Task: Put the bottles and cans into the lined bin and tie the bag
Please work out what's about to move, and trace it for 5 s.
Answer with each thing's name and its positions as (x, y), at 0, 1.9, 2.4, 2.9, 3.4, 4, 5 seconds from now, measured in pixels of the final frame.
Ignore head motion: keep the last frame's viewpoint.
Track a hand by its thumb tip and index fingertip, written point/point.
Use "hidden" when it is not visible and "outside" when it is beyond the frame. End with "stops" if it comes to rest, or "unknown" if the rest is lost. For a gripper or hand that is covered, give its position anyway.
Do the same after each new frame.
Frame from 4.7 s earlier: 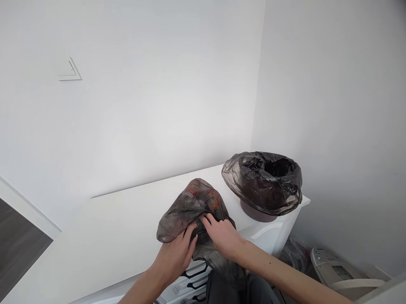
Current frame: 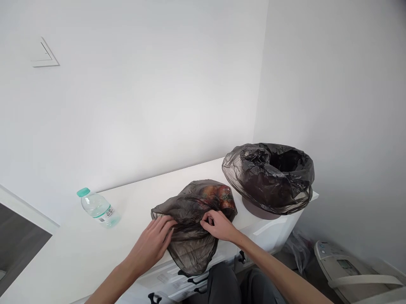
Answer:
loose black plastic bag: (192, 218) (180, 227) (181, 222) (184, 225) (195, 213) (200, 223) (195, 221)
orange soda can: hidden hidden (206, 204) (205, 202) (211, 200) (135, 251) (103, 238)
right hand: (201, 222)/(204, 225) (202, 219)/(207, 220) (210, 202)/(210, 203) (218, 202)/(212, 195) (232, 213)/(227, 211) (224, 204)/(229, 206) (220, 196)/(218, 194)

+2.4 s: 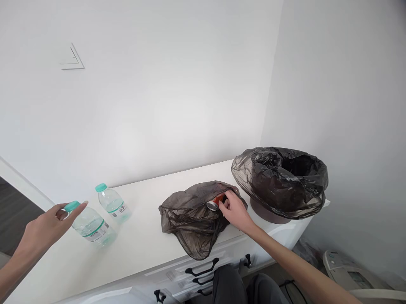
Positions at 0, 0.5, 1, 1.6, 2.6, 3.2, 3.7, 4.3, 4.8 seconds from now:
loose black plastic bag: (198, 216) (201, 220) (211, 208) (214, 219) (208, 218) (212, 224) (230, 237) stops
orange soda can: (216, 203) (215, 201) (222, 199) (155, 243) (122, 229) (125, 231) stops
orange soda can: hidden hidden hidden hidden hidden (231, 203) (250, 224) (256, 229) (178, 222)
right hand: (220, 201)/(220, 202) (228, 202)/(222, 195) (241, 213)/(237, 211) (233, 204)/(238, 206) (230, 196)/(227, 194) (235, 212)/(234, 199) (254, 235)/(249, 207) (264, 247)/(254, 211) (240, 235)/(234, 209)

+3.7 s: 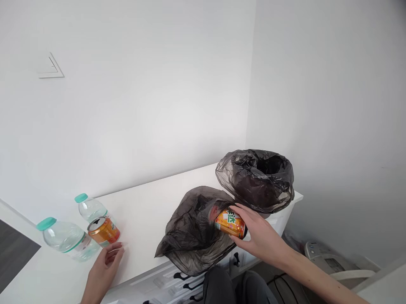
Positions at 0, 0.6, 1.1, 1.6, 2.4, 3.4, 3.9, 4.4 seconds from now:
loose black plastic bag: (197, 230) (197, 230) (197, 230) (197, 230) (201, 223) (174, 216) (176, 238) (175, 241)
orange soda can: (230, 223) (233, 227) (162, 227) (129, 240) (80, 260) stops
left hand: (125, 246)/(120, 244) (176, 246)/(175, 232) (183, 229)/(170, 213) unknown
right hand: (235, 233)/(230, 208) (240, 243)/(234, 211) (221, 234)/(217, 211) (210, 221)/(210, 206) (229, 220)/(228, 207) (228, 199)/(229, 200) (222, 284)/(219, 283) (192, 243)/(187, 227)

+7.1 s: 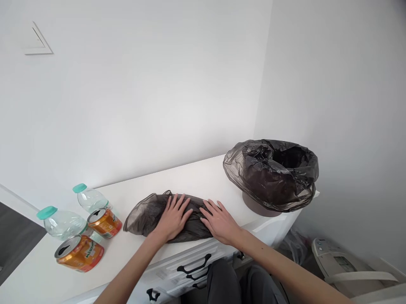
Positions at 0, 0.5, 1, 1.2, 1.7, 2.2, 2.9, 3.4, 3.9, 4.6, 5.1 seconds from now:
loose black plastic bag: (174, 217) (182, 225) (182, 234) (182, 237) (180, 237) (179, 229) (174, 230) (204, 193) (212, 182) (218, 174) (218, 174)
left hand: (190, 214)/(191, 200) (177, 241)/(185, 223) (168, 277)/(178, 262) (175, 273)/(180, 247) (164, 250)/(164, 252) (185, 243)/(189, 221) (148, 244)/(156, 231) (138, 239)/(144, 243) (144, 237)/(146, 244) (147, 235)/(149, 243) (149, 235)/(150, 243)
right hand: (203, 220)/(199, 209) (212, 234)/(207, 221) (174, 213)/(181, 200) (177, 215)/(178, 204) (200, 234)/(195, 234) (187, 214)/(188, 213) (179, 242)/(175, 225) (210, 199)/(207, 191) (202, 196)/(208, 187) (224, 215)/(222, 202) (306, 192)/(299, 185)

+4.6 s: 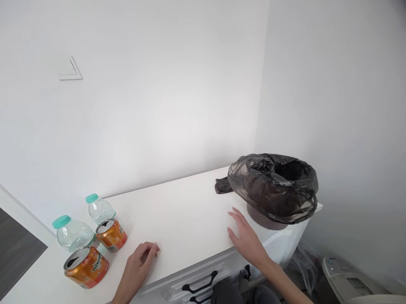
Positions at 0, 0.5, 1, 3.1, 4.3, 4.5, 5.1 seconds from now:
clear bottle with teal cap: (101, 211) (101, 211) (101, 211) (101, 211) (101, 211) (104, 212) (160, 158)
clear bottle with teal cap: (75, 236) (75, 236) (75, 236) (78, 161) hidden hidden hidden
small mauve waste bin: (271, 200) (271, 200) (248, 198) (192, 207) stops
black bin liner: (274, 184) (274, 184) (249, 184) (204, 192) stops
left hand: (157, 245)/(157, 254) (159, 245)/(159, 254) (160, 246)/(159, 254) (58, 158)/(36, 126) (114, 195)/(111, 192) (105, 198)/(104, 193) (146, 150)/(141, 139)
right hand: (232, 226)/(229, 213) (311, 203)/(303, 197) (269, 203)/(260, 196) (225, 219)/(221, 220) stops

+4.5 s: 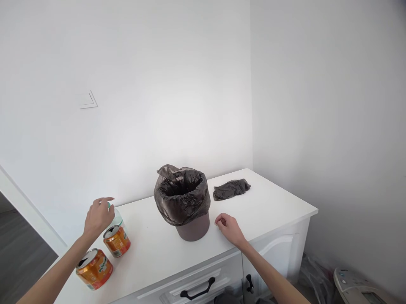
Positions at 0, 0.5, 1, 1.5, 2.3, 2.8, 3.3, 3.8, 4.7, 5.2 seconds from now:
clear bottle with teal cap: (114, 218) (155, 170) hidden hidden hidden hidden hidden hidden hidden hidden
orange soda can: (117, 241) (117, 241) (117, 241) (120, 243) (186, 183) hidden hidden hidden hidden hidden
orange soda can: (95, 269) (95, 269) (95, 269) (95, 269) (95, 269) (95, 269) (114, 213) (184, 185) (171, 207) (171, 207)
black bin liner: (182, 193) (182, 193) (182, 193) (182, 193) (182, 193) (182, 193) (182, 193) (182, 193) (182, 193) (157, 196)
left hand: (115, 205)/(115, 201) (144, 164)/(141, 156) (149, 176)/(152, 174) (128, 235)/(120, 228) (186, 180)/(176, 170) (104, 246)/(99, 239) (118, 214)/(104, 206) (177, 180)/(170, 173) (144, 194)/(135, 189) (136, 187)/(136, 197)
right hand: (220, 222)/(216, 224) (220, 224)/(217, 225) (220, 222)/(216, 224) (220, 223)/(216, 225) (220, 223)/(216, 225) (220, 223)/(216, 225) (219, 223)/(216, 225) (220, 222)/(216, 224) (210, 196)/(207, 199) (197, 175)/(197, 173)

